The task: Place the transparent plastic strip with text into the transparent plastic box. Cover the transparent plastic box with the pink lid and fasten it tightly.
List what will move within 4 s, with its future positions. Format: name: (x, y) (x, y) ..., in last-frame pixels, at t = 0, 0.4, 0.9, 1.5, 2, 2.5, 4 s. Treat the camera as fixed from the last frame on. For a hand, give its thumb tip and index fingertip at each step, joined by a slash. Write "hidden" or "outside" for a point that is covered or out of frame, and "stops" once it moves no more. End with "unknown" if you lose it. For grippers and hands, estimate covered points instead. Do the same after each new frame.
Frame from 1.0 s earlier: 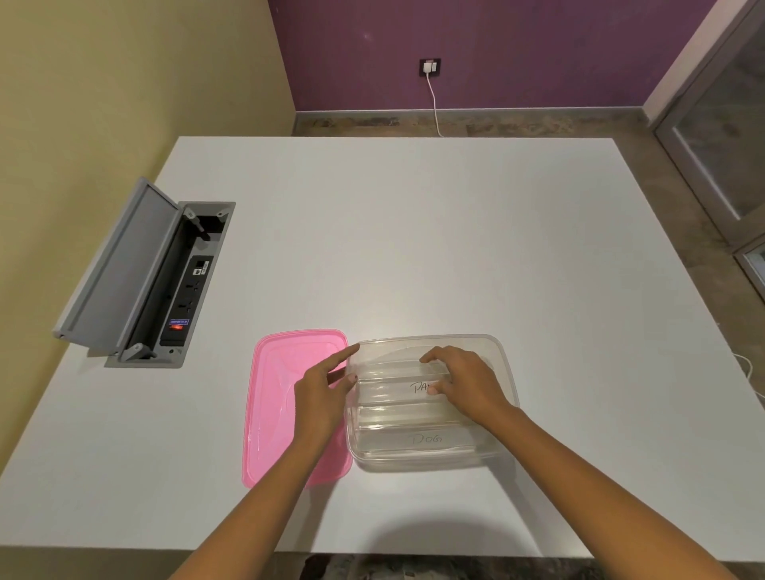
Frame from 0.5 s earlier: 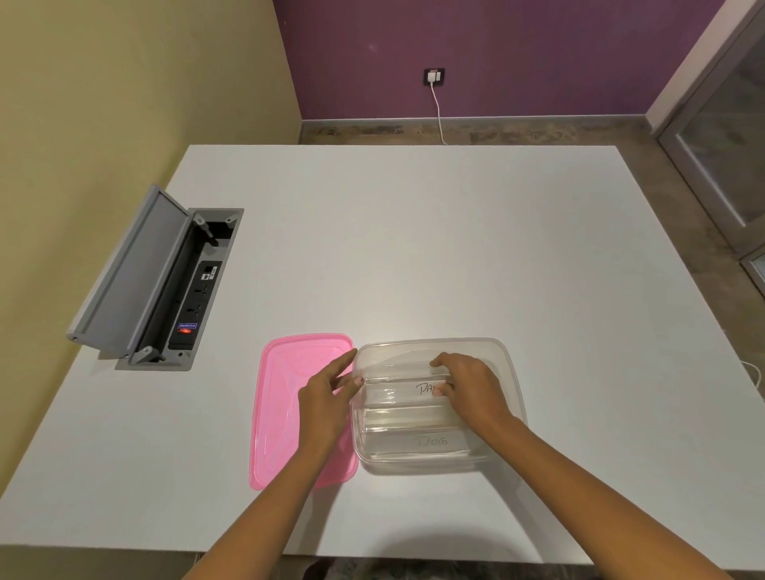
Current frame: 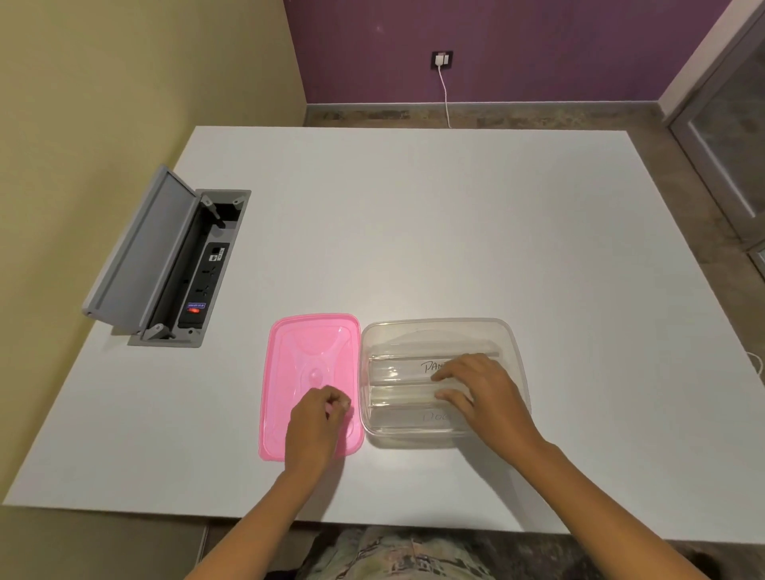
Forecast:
pink plastic lid: (312, 380) (312, 384) (303, 371) (342, 318) (419, 350) (445, 375) (443, 373)
left hand: (342, 401)/(350, 405) (359, 442)/(351, 437) (331, 410)/(336, 411) (224, 299)/(259, 297) (309, 305)/(326, 307) (364, 326)/(367, 324) (360, 332)/(365, 326)
right hand: (438, 391)/(436, 382) (421, 437)/(417, 433) (417, 419)/(410, 412) (436, 340)/(441, 308) (512, 360)/(518, 351) (533, 386)/(535, 389) (506, 303)/(501, 322)

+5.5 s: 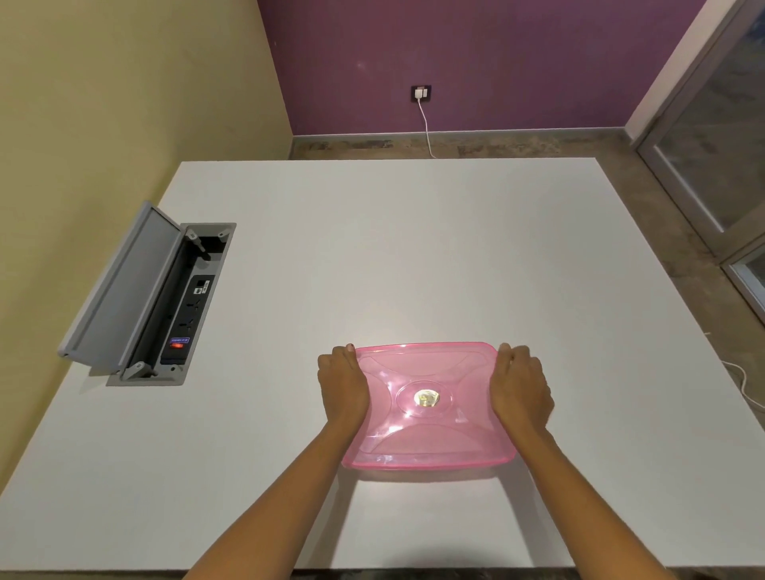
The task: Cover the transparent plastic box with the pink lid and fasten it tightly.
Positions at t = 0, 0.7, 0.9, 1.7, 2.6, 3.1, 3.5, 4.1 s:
left hand: (343, 347)/(351, 357) (348, 352)/(348, 358) (347, 352)/(348, 357) (345, 351)/(347, 349) (343, 345)/(348, 367) (331, 386)/(345, 410) stops
right hand: (513, 351)/(514, 367) (524, 399)/(516, 418) (516, 382)/(516, 404) (488, 331)/(485, 351) (490, 341)/(481, 346) (491, 346)/(481, 347) (490, 335)/(485, 342) (505, 378)/(516, 393)

